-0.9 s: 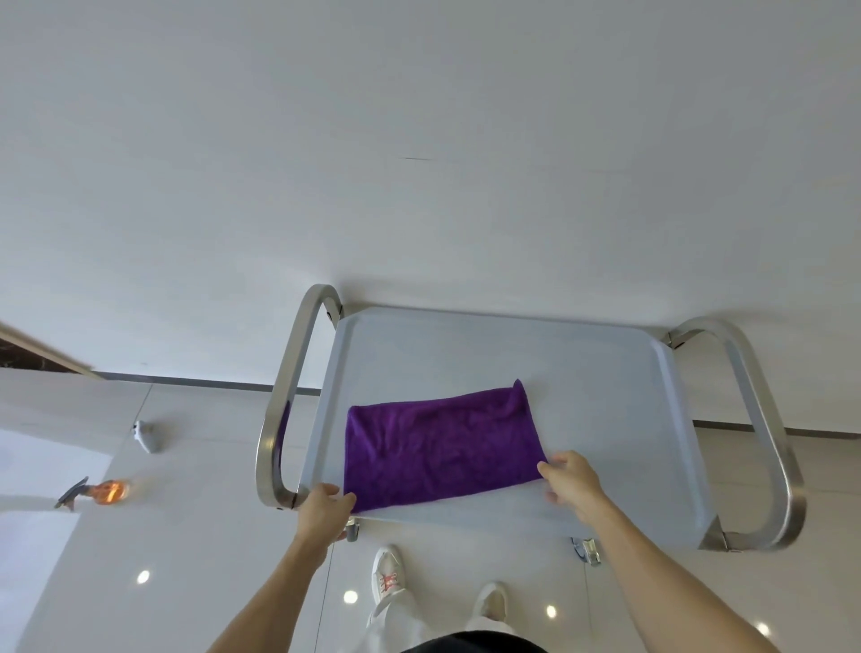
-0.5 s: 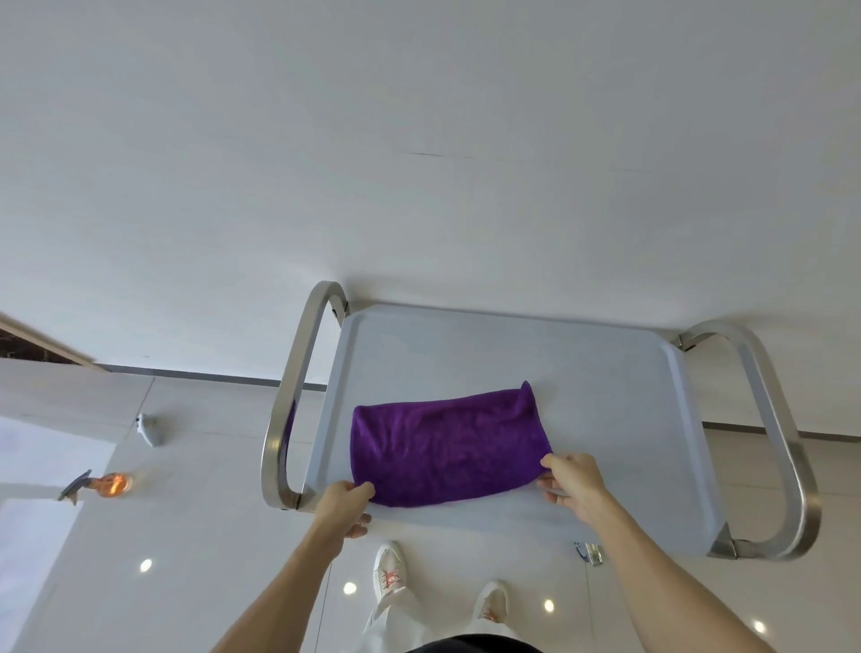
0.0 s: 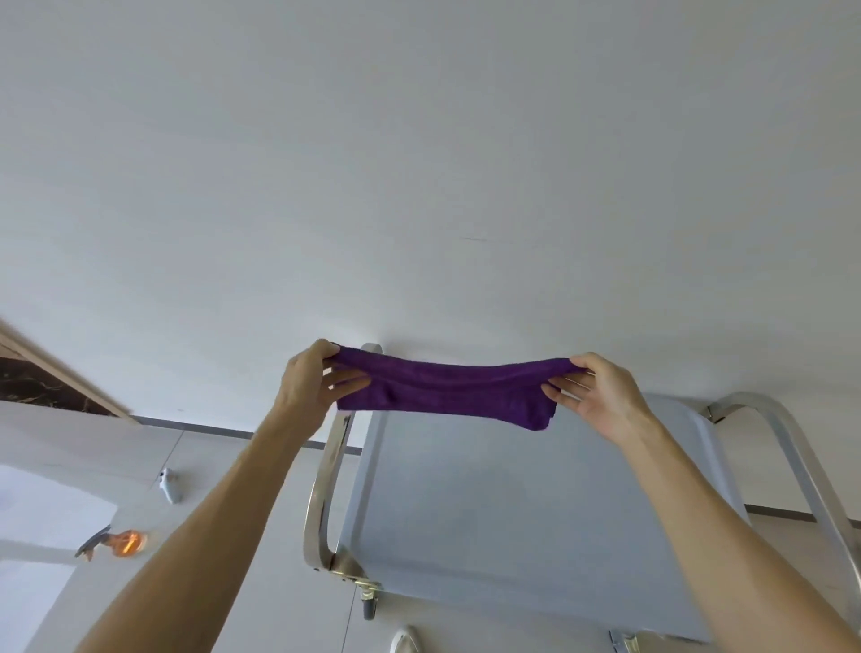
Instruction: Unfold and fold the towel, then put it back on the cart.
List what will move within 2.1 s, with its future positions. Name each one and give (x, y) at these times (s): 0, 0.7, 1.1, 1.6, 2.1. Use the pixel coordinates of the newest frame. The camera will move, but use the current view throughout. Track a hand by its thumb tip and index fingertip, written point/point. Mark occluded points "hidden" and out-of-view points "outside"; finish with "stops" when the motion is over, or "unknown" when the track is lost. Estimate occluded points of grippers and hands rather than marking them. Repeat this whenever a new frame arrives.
purple towel: (455, 389) (340, 418) (344, 446) (340, 434) (348, 427)
left hand: (338, 353)/(343, 359) (226, 440)/(226, 436) (249, 500)/(265, 492) (338, 431)/(333, 408) (337, 444)/(331, 411)
right hand: (568, 366)/(566, 367) (438, 435)/(431, 434) (422, 501)/(421, 505) (364, 376)/(369, 365) (361, 385)/(362, 384)

